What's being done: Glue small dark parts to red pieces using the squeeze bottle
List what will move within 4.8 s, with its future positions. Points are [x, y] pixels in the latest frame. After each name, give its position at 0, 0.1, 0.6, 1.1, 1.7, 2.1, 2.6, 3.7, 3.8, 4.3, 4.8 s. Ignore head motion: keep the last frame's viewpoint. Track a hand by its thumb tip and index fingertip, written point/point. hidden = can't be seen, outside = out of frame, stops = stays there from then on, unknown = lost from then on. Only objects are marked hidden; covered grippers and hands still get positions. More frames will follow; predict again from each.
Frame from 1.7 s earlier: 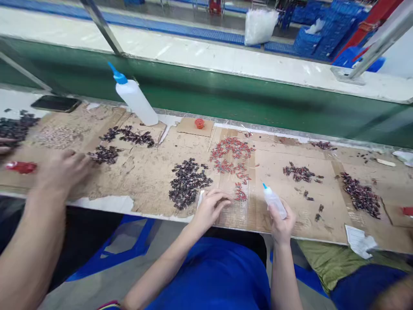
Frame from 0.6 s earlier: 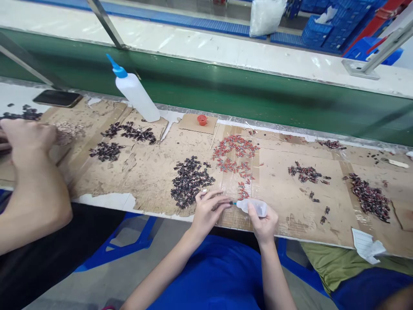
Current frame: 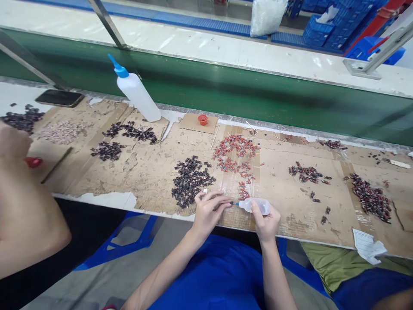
small squeeze bottle with blue nozzle: [254, 206] [256, 206] [285, 193] [288, 199] [288, 199] [288, 199] [288, 199] [288, 199] [288, 199] [295, 207] [274, 207]
small dark part: [231, 203] [231, 203] [231, 203] [232, 202] [234, 201] [236, 203] [240, 204] hidden hidden hidden hidden
small red piece: hidden hidden hidden [247, 197] [240, 201] [238, 202] [241, 202] hidden hidden hidden hidden
left hand: [228, 201]/[229, 202] [228, 201]/[229, 203] [234, 188]/[241, 188] [243, 193]/[247, 197] [231, 201]/[236, 202] [232, 201]/[236, 204] [238, 205]/[241, 205] [212, 183]/[217, 182] [211, 182]/[214, 184] [223, 193]/[227, 196] [233, 206]/[235, 200]
right hand: [251, 201]/[247, 204] [254, 201]/[251, 203] [275, 194]/[292, 194] [249, 206]/[258, 197] [242, 204]/[238, 201] [239, 204]/[236, 203] [242, 207]/[239, 200] [303, 207]/[307, 202] [302, 206]/[307, 195] [279, 206]/[290, 205] [274, 203]/[267, 208]

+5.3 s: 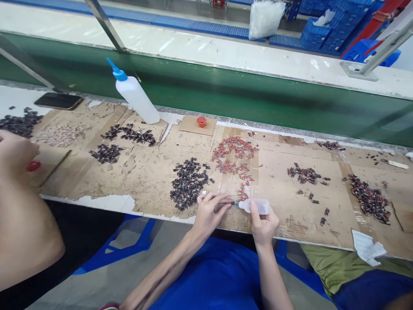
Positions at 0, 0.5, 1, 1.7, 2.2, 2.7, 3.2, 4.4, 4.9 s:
small squeeze bottle with blue nozzle: [255, 207] [255, 206] [274, 208] [304, 231] [302, 223] stops
small dark part: [232, 203] [233, 203] [233, 203] [233, 204] [233, 204] [234, 205] [242, 206] [250, 205] [253, 207]
small red piece: hidden hidden hidden hidden [244, 197] [253, 199] [243, 202] [251, 203] [254, 206]
left hand: [229, 204]/[231, 196] [230, 204]/[231, 197] [229, 205]/[231, 200] [239, 183]/[243, 187] [238, 195]/[242, 197] [231, 204]/[234, 205] [240, 205]/[241, 206] [247, 208]/[249, 206] [251, 210]/[252, 205]
right hand: [251, 202]/[249, 203] [251, 202]/[249, 203] [269, 202]/[265, 204] [273, 212]/[301, 223] [248, 205]/[260, 191] [256, 203]/[252, 201] [246, 205]/[241, 201] [254, 212]/[247, 202] [252, 212]/[250, 205]

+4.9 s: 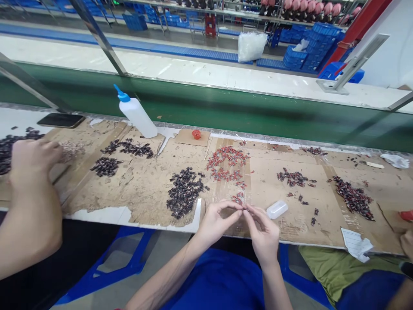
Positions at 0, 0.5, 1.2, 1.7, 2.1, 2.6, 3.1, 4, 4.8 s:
small squeeze bottle with blue nozzle: [276, 210] [272, 210] [273, 208] [267, 206] [253, 210] [250, 209] [249, 209] [265, 194] [265, 195]
small dark part: hidden hidden [230, 201] [229, 211] stops
left hand: [242, 211]/[244, 207] [204, 188]/[212, 191] [223, 199]/[231, 198] [226, 211]/[226, 214] [226, 212]/[228, 211] [226, 212]/[228, 209] [225, 212]/[227, 209] [231, 196]/[235, 198] [226, 209]/[230, 209]
right hand: [244, 213]/[241, 207] [277, 213]/[275, 201] [278, 209]/[274, 206] [268, 204]/[264, 203] [249, 209]/[247, 212] [246, 207]/[244, 211] [246, 207]/[244, 211] [259, 197]/[276, 190] [239, 211]/[235, 209]

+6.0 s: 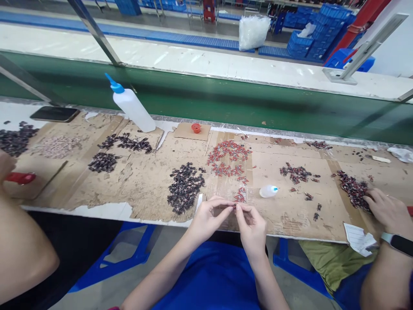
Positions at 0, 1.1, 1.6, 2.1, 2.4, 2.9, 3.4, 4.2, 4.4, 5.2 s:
small squeeze bottle with blue nozzle: [268, 191] [268, 191] [275, 203] [266, 205] [268, 204] [258, 208] [255, 210] [254, 208] [261, 208] [266, 190]
left hand: [233, 207]/[237, 206] [203, 184]/[210, 189] [233, 202]/[228, 203] [225, 200]/[229, 202] [228, 201]/[233, 202] [229, 210]/[231, 206] [229, 208]/[231, 209] [230, 209]/[230, 209] [229, 209]/[229, 210] [231, 195]/[235, 198]
right hand: [237, 207]/[234, 207] [261, 194]/[267, 187] [268, 204]/[268, 200] [261, 202]/[263, 201] [271, 200]/[265, 200] [257, 204]/[254, 208] [253, 206]/[250, 210] [251, 205]/[249, 209] [261, 205]/[259, 208] [259, 204]/[280, 198]

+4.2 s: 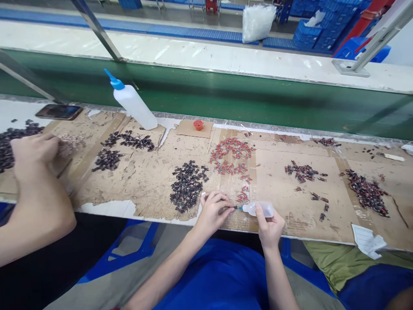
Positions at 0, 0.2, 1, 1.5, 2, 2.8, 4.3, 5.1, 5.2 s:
small squeeze bottle with blue nozzle: [258, 208] [266, 208] [271, 190] [271, 190] [271, 190] [271, 190] [270, 189] [278, 208] [269, 209]
small red piece: hidden hidden hidden [242, 198] [243, 206] [242, 209] hidden hidden hidden
left hand: [233, 208]/[233, 209] [233, 208]/[233, 210] [235, 194]/[239, 197] [235, 199]/[239, 201] [234, 206]/[237, 207] [237, 209]/[241, 210] [208, 176]/[211, 178] [230, 205]/[232, 201] [230, 207]/[233, 204]
right hand: [256, 205]/[253, 209] [266, 205]/[263, 208] [263, 204]/[286, 199] [246, 202]/[241, 200] [244, 210]/[241, 207] [244, 213]/[241, 211] [259, 193]/[268, 181] [281, 205]/[276, 203] [270, 203]/[265, 204]

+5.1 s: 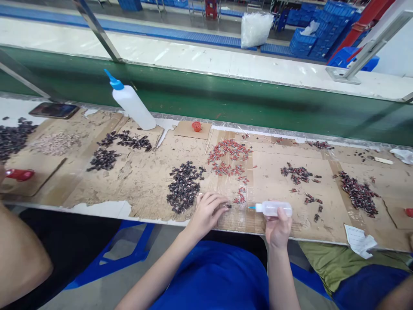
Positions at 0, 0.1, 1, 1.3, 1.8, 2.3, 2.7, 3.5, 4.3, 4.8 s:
small squeeze bottle with blue nozzle: [274, 208] [265, 209] [253, 205] [251, 205] [267, 195] [268, 192] stops
small red piece: hidden hidden hidden hidden hidden [243, 199] [241, 201] [235, 206] [235, 205] hidden
left hand: [226, 206]/[229, 202] [227, 208]/[229, 205] [227, 206]/[230, 206] [227, 206]/[229, 206] [229, 205]/[232, 201] [240, 202]/[243, 204] [232, 209]/[235, 202] [230, 207]/[235, 207] [232, 209]/[236, 208] [204, 169]/[214, 166]
right hand: [277, 205]/[271, 204] [266, 204]/[261, 205] [252, 201]/[250, 204] [249, 200]/[247, 204] [261, 199]/[276, 204] [263, 207]/[279, 209] [242, 205]/[240, 203] [235, 208]/[233, 207] [236, 211]/[234, 203] [282, 200]/[296, 192]

